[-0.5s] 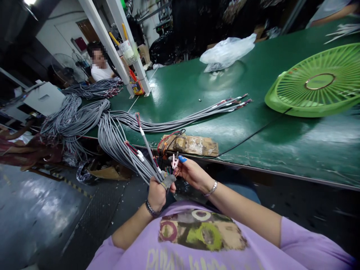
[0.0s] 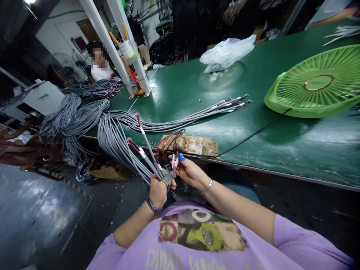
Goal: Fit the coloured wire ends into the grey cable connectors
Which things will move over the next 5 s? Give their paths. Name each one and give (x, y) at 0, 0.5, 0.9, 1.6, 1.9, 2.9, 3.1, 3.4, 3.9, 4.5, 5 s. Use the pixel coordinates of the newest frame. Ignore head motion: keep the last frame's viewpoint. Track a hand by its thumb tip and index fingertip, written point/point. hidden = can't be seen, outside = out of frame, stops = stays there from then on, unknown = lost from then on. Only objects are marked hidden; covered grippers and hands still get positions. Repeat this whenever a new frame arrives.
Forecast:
right hand: (179, 154)/(173, 159) (179, 153)/(173, 160) (179, 165)/(173, 171) (173, 174)/(176, 179) (173, 174)/(178, 179) (179, 153)/(172, 161) unknown

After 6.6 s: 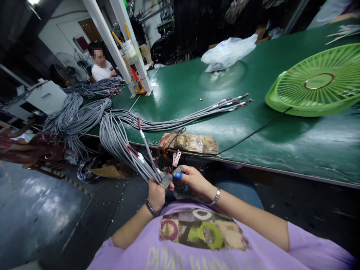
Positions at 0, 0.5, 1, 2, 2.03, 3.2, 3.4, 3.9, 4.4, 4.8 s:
left hand: (171, 174)/(173, 184) (172, 174)/(173, 184) (172, 172)/(172, 179) (173, 172)/(172, 181) (172, 172)/(172, 181) (172, 173)/(172, 183) (175, 175)/(173, 182) (171, 167)/(170, 175) (171, 172)/(170, 181) (170, 173)/(173, 175)
right hand: (173, 174)/(177, 177) (173, 171)/(175, 175) (181, 159)/(177, 166) (180, 151)/(175, 158) (180, 152)/(175, 158) (181, 150)/(173, 157) (179, 153)/(174, 157) (179, 151)/(175, 156) (182, 151)/(178, 158) (186, 162)/(184, 165)

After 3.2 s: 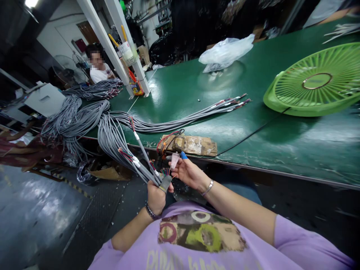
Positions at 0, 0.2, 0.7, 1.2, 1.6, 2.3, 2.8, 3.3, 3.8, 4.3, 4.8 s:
left hand: (170, 176)/(170, 186) (173, 178)/(172, 186) (169, 170)/(168, 178) (169, 175)/(168, 184) (169, 176)/(172, 178) (167, 179)/(172, 178) (173, 184)/(171, 184) (173, 183)/(175, 193) (174, 183)/(174, 189) (176, 183)/(173, 188) (168, 177)/(169, 184)
right hand: (179, 153)/(171, 159) (177, 156)/(172, 159) (177, 154)/(173, 159) (180, 153)/(176, 160) (184, 165)/(182, 168) (172, 183)/(172, 185) (173, 177)/(177, 179) (174, 181)/(175, 184) stops

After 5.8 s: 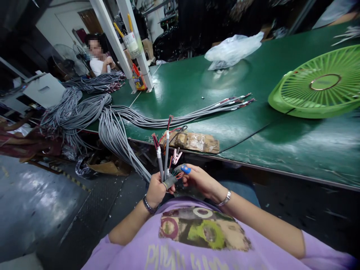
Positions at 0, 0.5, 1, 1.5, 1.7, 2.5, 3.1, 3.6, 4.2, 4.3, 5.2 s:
bunch of grey cables with coloured wire ends: (163, 174) (161, 173) (158, 170) (162, 164) (164, 163) (163, 169) (164, 165) (164, 167) stops
left hand: (176, 177)/(173, 184) (174, 174)/(172, 181) (172, 173)/(170, 179) (177, 171)/(174, 174) (177, 170)/(175, 173) (176, 174)/(173, 179) (177, 168)/(174, 174) (177, 171)/(174, 176) (175, 169)/(174, 179) stops
right hand: (180, 167)/(181, 173) (176, 176)/(181, 177) (179, 177)/(181, 179) (180, 152)/(177, 161) (182, 149)/(175, 158) (181, 152)/(176, 158) (180, 148)/(172, 155) (183, 148)/(174, 155) (179, 153)/(176, 158) (178, 154)/(177, 159) (180, 147)/(173, 155)

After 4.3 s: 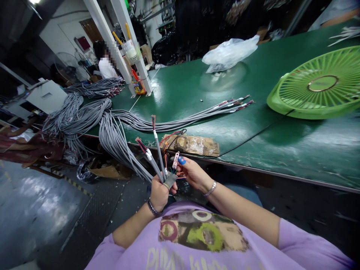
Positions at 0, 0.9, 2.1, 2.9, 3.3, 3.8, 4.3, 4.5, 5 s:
right hand: (177, 158)/(177, 163) (180, 151)/(173, 159) (179, 154)/(175, 158) (179, 154)/(175, 159) (182, 154)/(175, 162) (180, 152)/(173, 158) (181, 151)/(174, 159) (181, 152)/(174, 159) (179, 154)/(174, 159)

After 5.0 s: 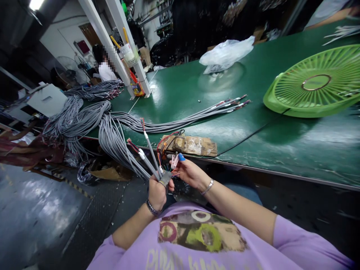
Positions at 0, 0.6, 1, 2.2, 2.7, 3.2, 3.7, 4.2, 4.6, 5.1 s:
bunch of grey cables with coloured wire ends: (157, 173) (158, 177) (163, 180) (161, 171) (162, 172) (158, 174) (160, 173) (162, 175) (161, 177) (170, 179)
left hand: (171, 172)/(170, 179) (171, 175)/(170, 182) (177, 184)/(175, 192) (175, 172)/(174, 179) (176, 173)/(175, 178) (171, 173)/(172, 182) (172, 171)/(174, 180) (174, 173)/(174, 180) (173, 178)/(174, 186) (182, 186)/(178, 191)
right hand: (178, 155)/(173, 160) (182, 157)/(175, 165) (172, 179)/(175, 182) (179, 154)/(174, 164) (179, 152)/(174, 160) (177, 155)/(172, 159) (179, 155)/(175, 165) (178, 152)/(172, 160) (175, 173)/(175, 176) (179, 178)/(179, 180)

